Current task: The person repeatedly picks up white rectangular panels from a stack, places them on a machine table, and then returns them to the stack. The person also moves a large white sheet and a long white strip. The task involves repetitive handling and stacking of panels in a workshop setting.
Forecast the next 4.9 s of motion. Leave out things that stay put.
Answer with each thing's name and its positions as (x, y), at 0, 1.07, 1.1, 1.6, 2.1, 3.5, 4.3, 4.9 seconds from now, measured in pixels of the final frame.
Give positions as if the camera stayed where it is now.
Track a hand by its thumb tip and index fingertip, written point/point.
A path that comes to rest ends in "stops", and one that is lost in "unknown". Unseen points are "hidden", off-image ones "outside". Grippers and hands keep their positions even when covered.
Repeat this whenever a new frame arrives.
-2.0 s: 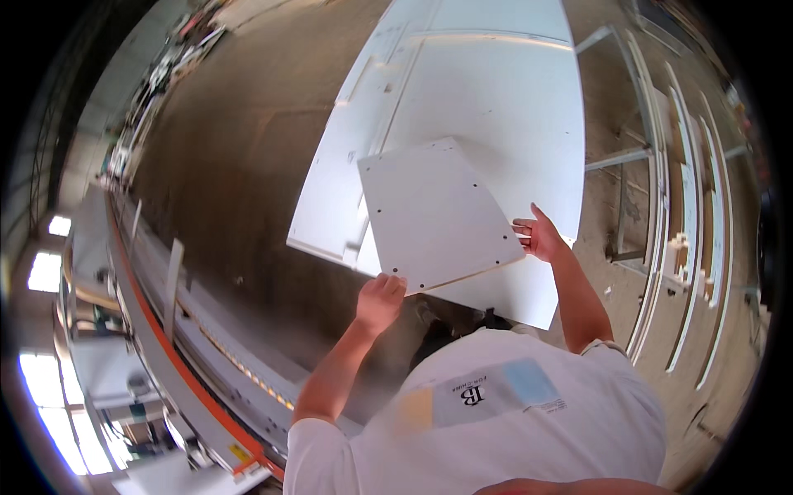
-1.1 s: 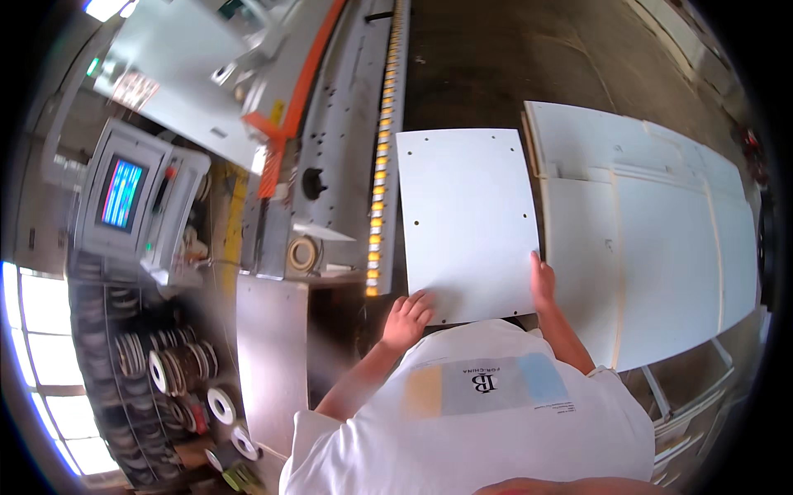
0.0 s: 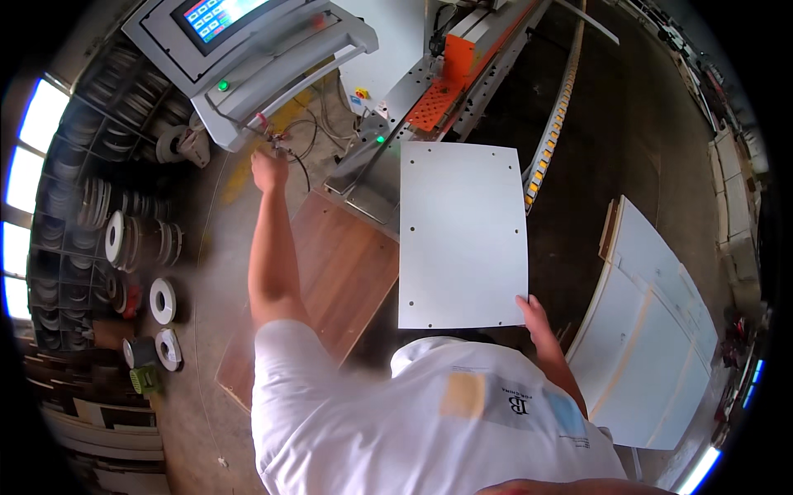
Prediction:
small white drilled panel: (462, 233) (470, 225) (470, 226) (470, 228) (470, 227) (445, 165) (538, 85) (538, 85)
air blow gun with hose: (275, 145) (301, 273) (297, 282) (405, 278) (355, 306) (348, 336) (505, 306) (549, 374)
left hand: (282, 148)/(265, 148) (306, 283)/(288, 277) (302, 292)/(285, 285) (385, 281)/(368, 272) (347, 316)/(337, 302) (352, 348)/(338, 337) (481, 308)/(485, 292) (528, 366)/(534, 352)
right hand: (518, 298)/(516, 298) (516, 298)/(517, 300) (516, 298)/(517, 301) (511, 297)/(512, 301) (521, 292)/(513, 297) (462, 233)/(464, 242) (499, 405)/(499, 408) (504, 421)/(494, 422)

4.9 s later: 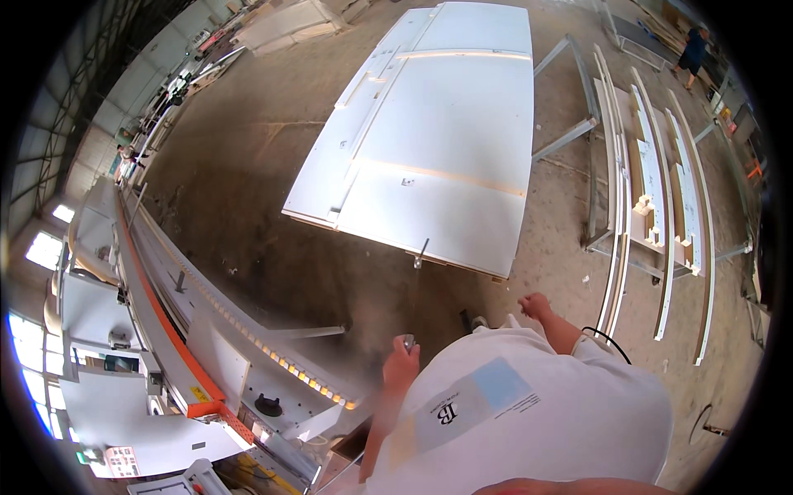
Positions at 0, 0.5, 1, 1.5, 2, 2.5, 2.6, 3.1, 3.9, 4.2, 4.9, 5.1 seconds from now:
air blow gun with hose: (410, 339) (408, 398) outside hidden hidden hidden hidden hidden hidden hidden hidden hidden
long narrow white strip: (465, 52) (465, 52) (465, 52) (465, 52) (465, 52) (465, 52) (465, 52) (465, 52) (465, 52) (463, 57) (522, 56) (580, 67)
left hand: (417, 347)/(405, 339) (410, 404)/(401, 398) outside outside (383, 359)/(383, 352) (490, 321)/(488, 318) (500, 308)/(497, 306) (507, 224)/(506, 227) (536, 195)/(533, 200) (554, 204)/(553, 210) (509, 197)/(508, 199) (504, 191)/(502, 193)
right hand: (519, 300)/(523, 309) (455, 243)/(455, 251) (438, 313)/(448, 314) (454, 317)/(467, 317) (522, 330)/(528, 337) (584, 315)/(585, 321) (588, 303)/(587, 313) (604, 234)/(607, 244) (516, 81)/(518, 78) (509, 66)/(512, 56) (569, 103)/(574, 98) (610, 134)/(618, 133)

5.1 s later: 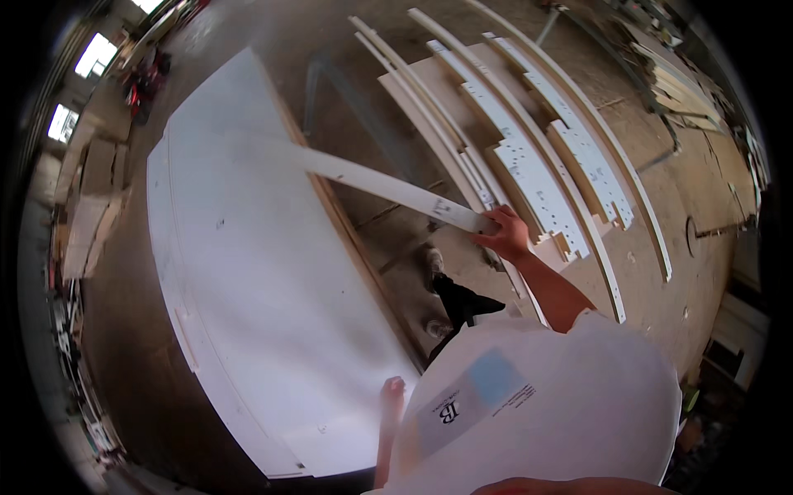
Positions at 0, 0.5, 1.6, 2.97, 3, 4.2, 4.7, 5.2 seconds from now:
long narrow white strip: (372, 181) (562, 171) (537, 153) (523, 212) stops
large white panel: (254, 241) (254, 241) (254, 241) (288, 324) (289, 325) (280, 295) (304, 333) (357, 391)
left hand: (402, 381)/(401, 378) (415, 380)/(415, 378) (460, 377)/(456, 376) (475, 461)/(477, 456) (477, 461)/(479, 457) (398, 425)/(382, 422) (409, 424)/(386, 423) (471, 431)/(444, 434)
right hand: (476, 235)/(484, 217) (574, 252)/(584, 248) (556, 247)/(564, 230) (416, 377)/(415, 349) (417, 376)/(415, 348) (447, 346)/(452, 335) (493, 383)/(499, 370) (581, 387)/(588, 370)

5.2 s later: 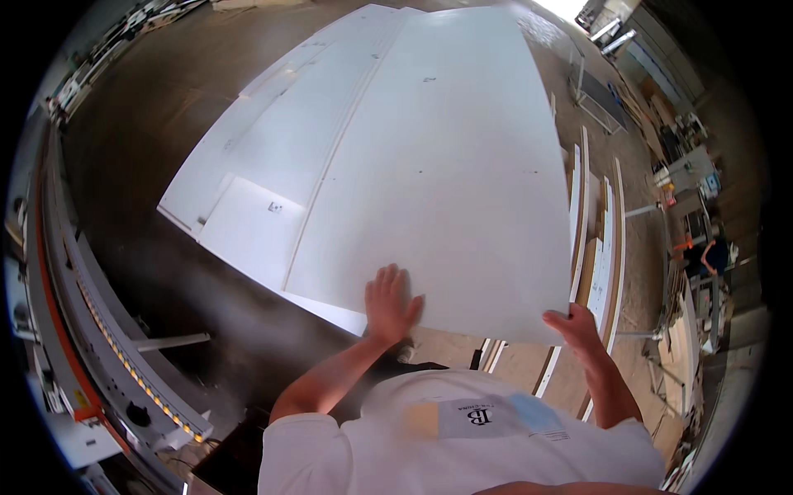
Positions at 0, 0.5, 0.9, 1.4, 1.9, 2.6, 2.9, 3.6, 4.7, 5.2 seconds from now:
large white panel: (446, 136) (462, 120) (316, 86) (247, 71) (321, 129) (349, 165) (343, 175) (318, 154) (270, 245) (212, 356)
left hand: (415, 298)/(399, 271) (369, 277)/(357, 250) (217, 243)/(249, 214) (72, 198)/(79, 186) (172, 291)/(182, 285) (244, 337)/(255, 345) (213, 323)/(223, 333) (289, 354)/(297, 356) (243, 433)/(258, 441) outside
right hand: (547, 315)/(552, 318) (610, 243)/(585, 263) (263, 120)/(256, 127) (312, 262)/(311, 276) (423, 269)/(423, 289) (457, 298)/(458, 311) (425, 333)/(424, 345) (370, 331)/(366, 338) (394, 255)/(382, 254) (328, 390)/(315, 389)

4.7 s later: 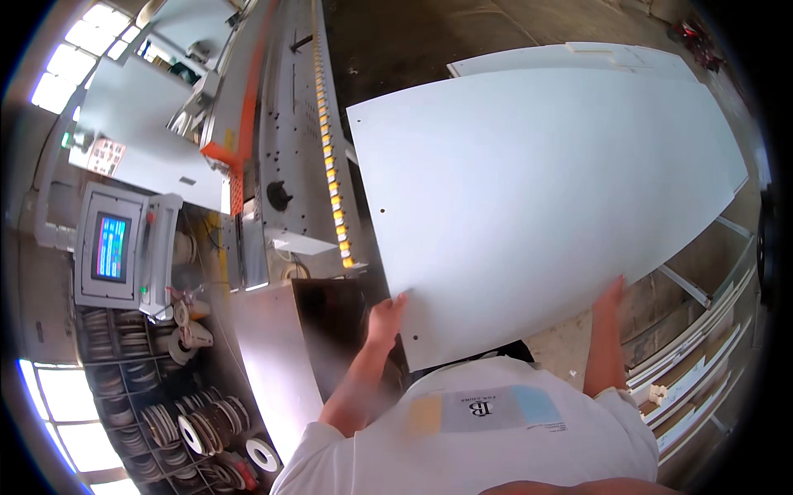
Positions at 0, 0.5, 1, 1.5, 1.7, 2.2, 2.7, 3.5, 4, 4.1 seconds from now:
large white panel: (558, 179) (448, 227) (431, 233) (530, 203) (504, 198) (473, 218) (431, 236) (396, 220) (389, 189) (385, 181)
left hand: (403, 295)/(404, 313) (283, 326)/(295, 342) (281, 337)/(267, 334) (336, 345)/(316, 339) (344, 348)/(320, 345) (355, 349)/(330, 344) (333, 343)/(313, 337) (326, 342)/(307, 334) (316, 292)/(298, 287) (313, 287)/(297, 282)
right hand: (621, 273)/(610, 264) (512, 324)/(496, 315) (511, 334)/(494, 344) (637, 268)/(625, 263) (633, 264)/(621, 260) (656, 260)/(644, 260) (657, 252)/(645, 254) (649, 253)/(637, 257) (632, 215)/(621, 220) (628, 205)/(617, 210)

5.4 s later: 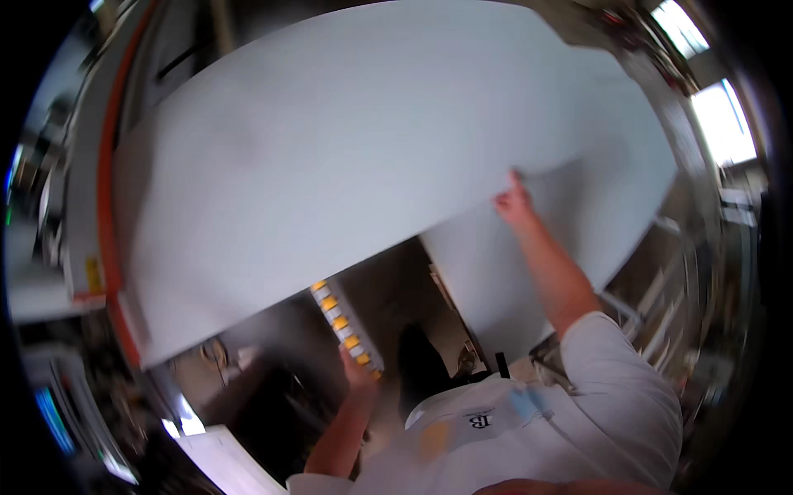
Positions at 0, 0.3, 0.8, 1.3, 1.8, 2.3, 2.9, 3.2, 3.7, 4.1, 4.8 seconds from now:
large white panel: (372, 130) outside stops
large white grooved panel: (582, 142) (582, 142) (582, 142) (582, 142) (632, 196) (632, 220) (635, 245) (638, 248) (686, 296) (704, 299) (647, 123)
support rail with yellow rollers: (325, 297) (297, 261) (281, 133) stops
left hand: (342, 347)/(354, 337) (326, 338)/(331, 332) (364, 308)/(348, 296) (463, 256)/(460, 258) (492, 209)/(487, 218) (496, 219)/(492, 231) (474, 280)/(473, 264) (481, 281)/(485, 255) (530, 320)/(527, 292) (546, 316)/(539, 292) (652, 259)/(649, 259)
right hand: (510, 173)/(499, 181) (463, 316)/(465, 314) (524, 379)/(516, 383) (523, 326)/(520, 323) (542, 301)/(529, 312) (555, 317)/(540, 324) (527, 364)/(515, 364) (541, 363)/(532, 365) (619, 403)/(612, 405) (720, 398)/(708, 399) (532, 256)/(525, 254)

